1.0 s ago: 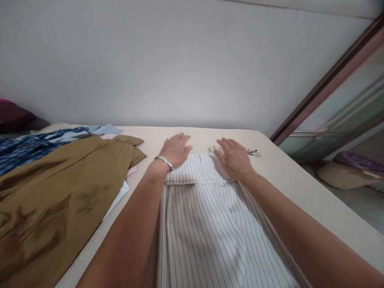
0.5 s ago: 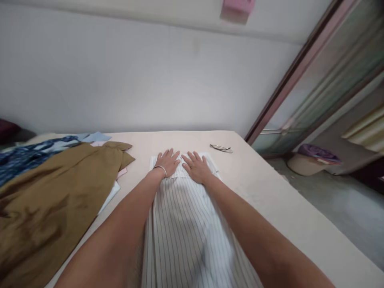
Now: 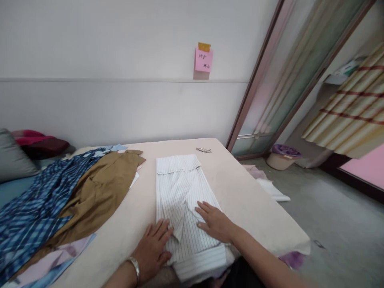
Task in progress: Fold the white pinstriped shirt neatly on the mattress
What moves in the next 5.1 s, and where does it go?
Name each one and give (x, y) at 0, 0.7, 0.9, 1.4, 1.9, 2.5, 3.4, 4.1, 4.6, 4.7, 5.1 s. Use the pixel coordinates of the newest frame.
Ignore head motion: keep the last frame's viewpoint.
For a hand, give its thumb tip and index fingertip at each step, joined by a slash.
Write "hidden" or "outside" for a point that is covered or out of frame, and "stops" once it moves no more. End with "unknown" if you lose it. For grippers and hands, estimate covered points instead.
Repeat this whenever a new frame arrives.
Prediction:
white pinstriped shirt: (185, 206) (186, 213) (188, 211) (187, 212) (180, 281) (179, 215) (181, 212) (178, 212) stops
left hand: (169, 252)/(174, 229) (164, 274)/(171, 258) (163, 284)/(173, 258) (161, 266)/(167, 265) outside (157, 197)/(151, 202) (163, 197)/(159, 190) (182, 224)/(178, 206) (181, 221)/(178, 206) (169, 207)/(167, 198) (150, 190)/(150, 192)
right hand: (199, 223)/(195, 208) (220, 242)/(219, 242) (235, 262)/(221, 247) (229, 243)/(224, 241) outside (201, 194)/(204, 199) (205, 188)/(204, 191) (206, 201)/(208, 202) (188, 200)/(196, 188) stops

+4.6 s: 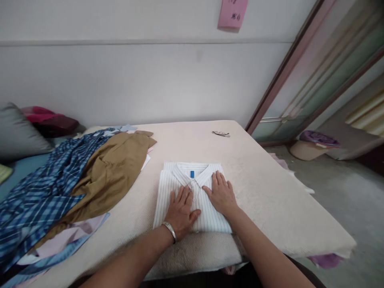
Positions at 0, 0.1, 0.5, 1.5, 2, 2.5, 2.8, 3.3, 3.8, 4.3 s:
white pinstriped shirt: (193, 198) (194, 199) (192, 197) (193, 196) (194, 198) (194, 197) (247, 199) (269, 195) (271, 196) (273, 195)
left hand: (197, 208)/(193, 192) (184, 192)/(181, 183) (162, 173)/(162, 175) (187, 175)/(183, 163) (165, 179)/(160, 180) (175, 179)/(172, 180) (223, 184)/(220, 184) (243, 179)/(233, 177) (268, 204)/(259, 185) (274, 228)/(283, 220)
right hand: (204, 186)/(213, 174) (204, 185)/(214, 174) (205, 185)/(214, 174) (194, 185)/(198, 170) (216, 184)/(227, 183) (225, 183)/(225, 182) (283, 182)/(279, 180) (304, 180)/(304, 178) (277, 184)/(285, 176) (291, 193)/(302, 188)

